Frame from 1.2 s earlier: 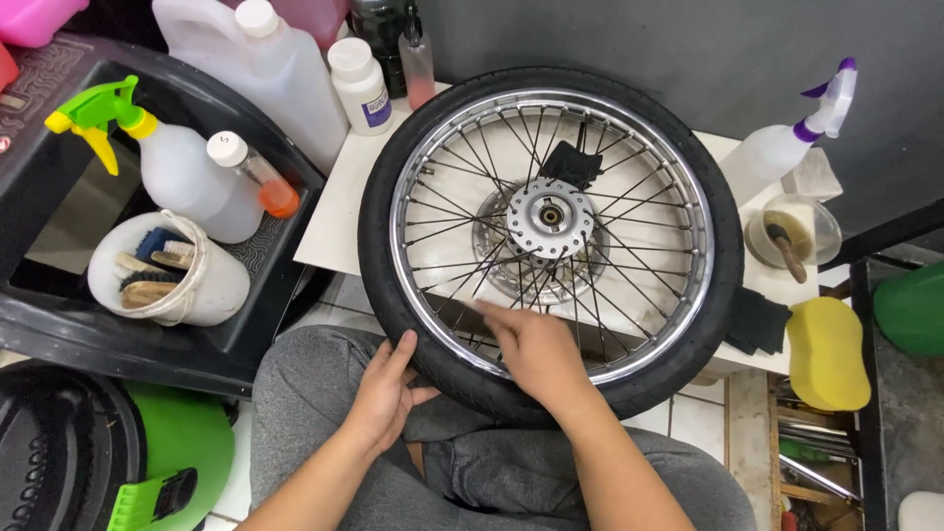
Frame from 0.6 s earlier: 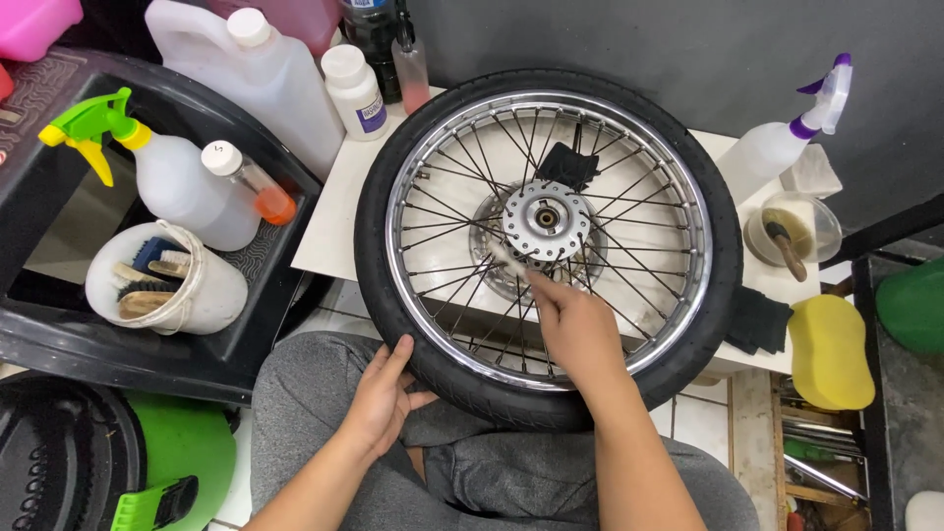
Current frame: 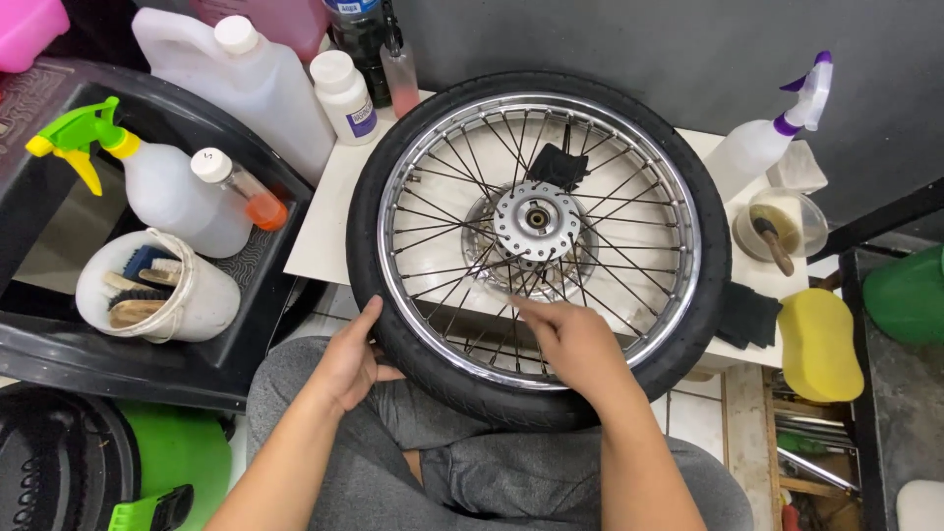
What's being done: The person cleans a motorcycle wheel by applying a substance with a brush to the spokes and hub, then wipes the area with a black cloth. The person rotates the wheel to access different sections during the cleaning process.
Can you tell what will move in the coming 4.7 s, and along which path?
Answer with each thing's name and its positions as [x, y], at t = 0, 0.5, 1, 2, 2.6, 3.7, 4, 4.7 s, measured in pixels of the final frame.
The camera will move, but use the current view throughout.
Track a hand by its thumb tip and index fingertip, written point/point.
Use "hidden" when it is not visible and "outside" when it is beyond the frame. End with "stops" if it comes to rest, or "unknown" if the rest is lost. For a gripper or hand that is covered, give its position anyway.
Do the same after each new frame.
white toothbrush: [504, 296] [486, 325] [528, 343] [491, 303] [463, 308] [516, 306] [500, 322] [556, 266]
left hand: [379, 295]/[396, 302] [386, 308]/[401, 314] [428, 363]/[436, 357] [410, 340]/[419, 330] [423, 352]/[432, 341] [396, 301]/[395, 307] [395, 312]/[402, 311] [390, 322]/[400, 324]
right hand: [531, 325]/[511, 308] [524, 349]/[505, 334] [569, 352]/[545, 344] [508, 337]/[496, 304] [486, 336]/[472, 308] [541, 328]/[522, 309] [536, 347]/[514, 332] [571, 292]/[557, 264]

